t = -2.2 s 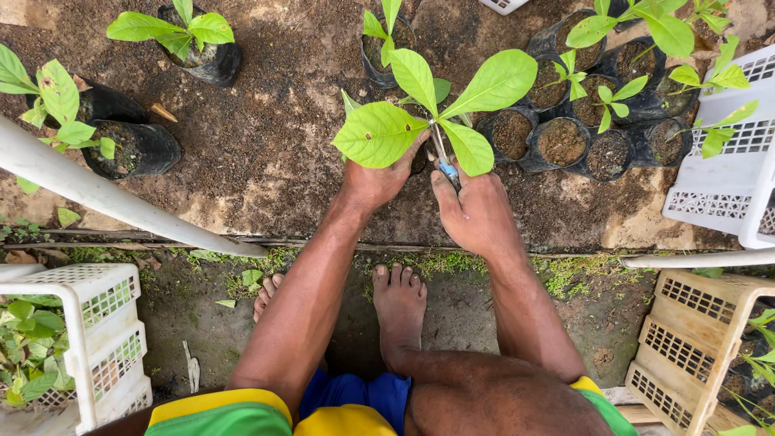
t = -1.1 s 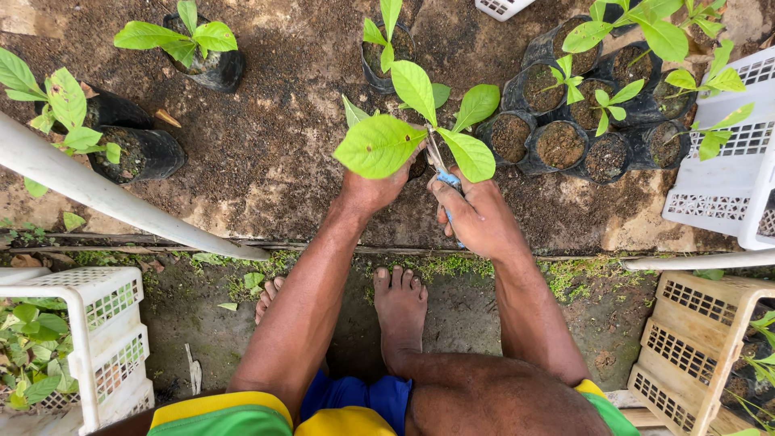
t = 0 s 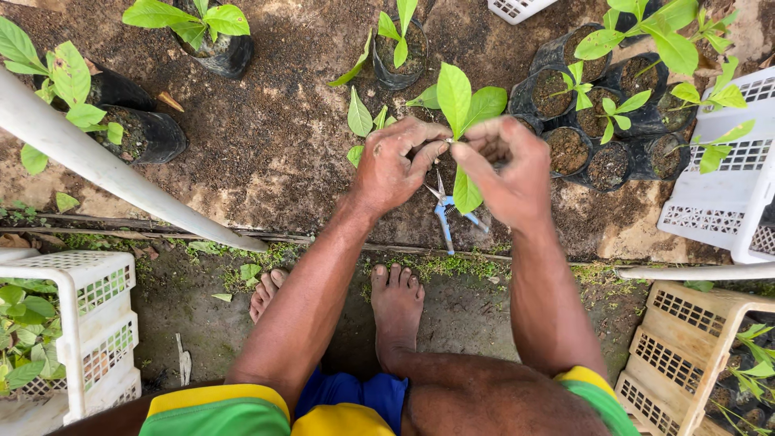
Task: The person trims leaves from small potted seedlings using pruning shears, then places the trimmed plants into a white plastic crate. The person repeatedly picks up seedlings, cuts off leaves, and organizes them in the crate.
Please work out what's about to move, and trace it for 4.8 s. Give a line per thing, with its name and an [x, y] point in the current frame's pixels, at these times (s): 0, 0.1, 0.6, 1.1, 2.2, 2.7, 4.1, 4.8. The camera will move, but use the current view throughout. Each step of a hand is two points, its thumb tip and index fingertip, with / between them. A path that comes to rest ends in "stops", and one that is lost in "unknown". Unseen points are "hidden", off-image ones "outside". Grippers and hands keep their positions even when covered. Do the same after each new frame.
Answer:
seedling in black plastic bag: [436, 150] [438, 151] [447, 155] [443, 157] [437, 154] [432, 144] [420, 133] [431, 147]
left hand: [444, 145]/[445, 132] [447, 148]/[448, 133] [458, 151]/[458, 141] [455, 141]/[458, 144] [444, 141]/[448, 135] [439, 141]/[440, 127] [427, 131]/[424, 111] [422, 136]/[424, 135]
right hand: [471, 146]/[473, 139] [463, 140]/[472, 140] [472, 141]/[477, 140] [471, 151]/[475, 143] [463, 140]/[468, 136] [453, 122]/[455, 122] [440, 156]/[450, 112] [438, 231]/[477, 193]

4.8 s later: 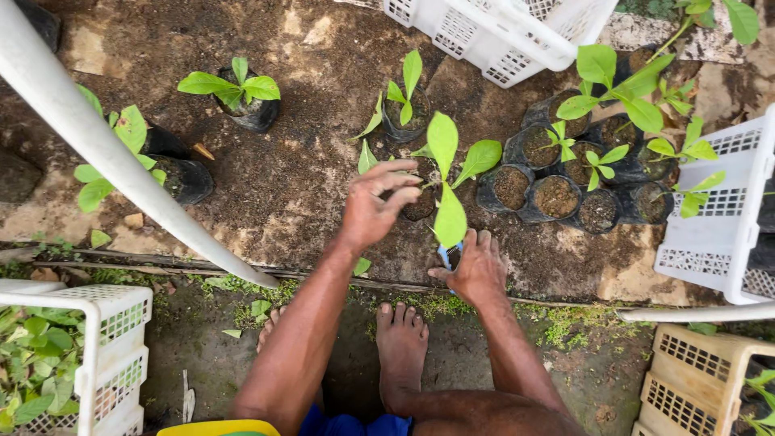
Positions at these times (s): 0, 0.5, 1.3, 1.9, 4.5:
blue-handled pruning shears: [447, 251] [477, 233] [496, 172] [481, 238] [460, 249]
seedling in black plastic bag: [424, 196] [437, 192] [437, 186] [426, 195] hidden
left hand: [416, 187]/[417, 185] [453, 197]/[449, 153] [465, 179]/[462, 171] [394, 132]/[400, 129] [362, 152]/[336, 108]
right hand: [433, 273]/[469, 238] [479, 253]/[481, 232] [494, 189]/[508, 152] [471, 240]/[496, 232] [739, 366]/[744, 364]

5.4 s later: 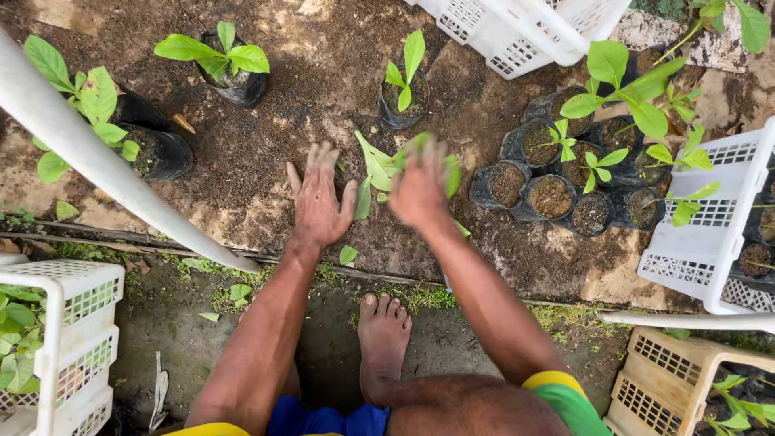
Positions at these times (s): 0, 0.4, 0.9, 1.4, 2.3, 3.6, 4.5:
blue-handled pruning shears: [453, 242] [452, 243] [480, 263] stops
bunch of green leaf cuttings: [387, 170] [383, 177] [370, 178] [369, 191] [391, 172] [342, 249] [272, 318]
left hand: [352, 183]/[334, 148] [374, 196]/[374, 165] [462, 228]/[482, 213] [345, 215]/[339, 184] [324, 235]/[325, 235] [185, 286]/[182, 295] [166, 291]/[167, 292]
right hand: [398, 173]/[413, 137] [470, 267]/[482, 243] [528, 279]/[525, 263] [381, 239]/[420, 180] [382, 170]/[384, 148] [323, 245]/[321, 239] [256, 320]/[248, 312]

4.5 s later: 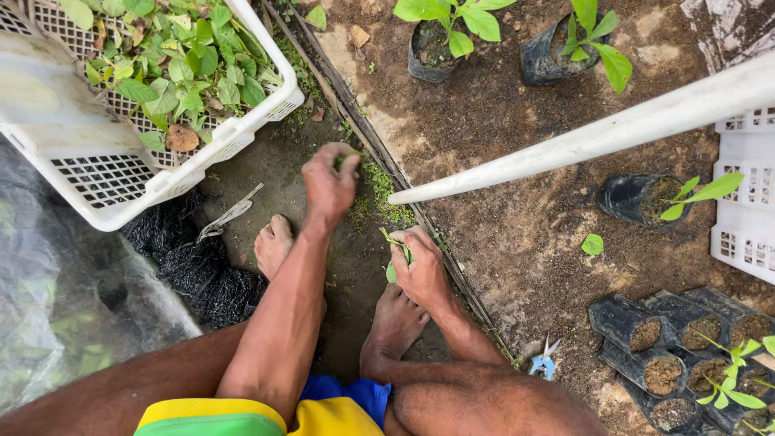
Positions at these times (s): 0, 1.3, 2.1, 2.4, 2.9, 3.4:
bunch of green leaf cuttings: [397, 254] [212, 98] hidden hidden hidden hidden
right hand: [395, 248]/[395, 236] [297, 119]/[294, 117] [450, 224]/[452, 222] [417, 222]/[419, 219] [335, 206]/[330, 177] [523, 235]/[528, 235]

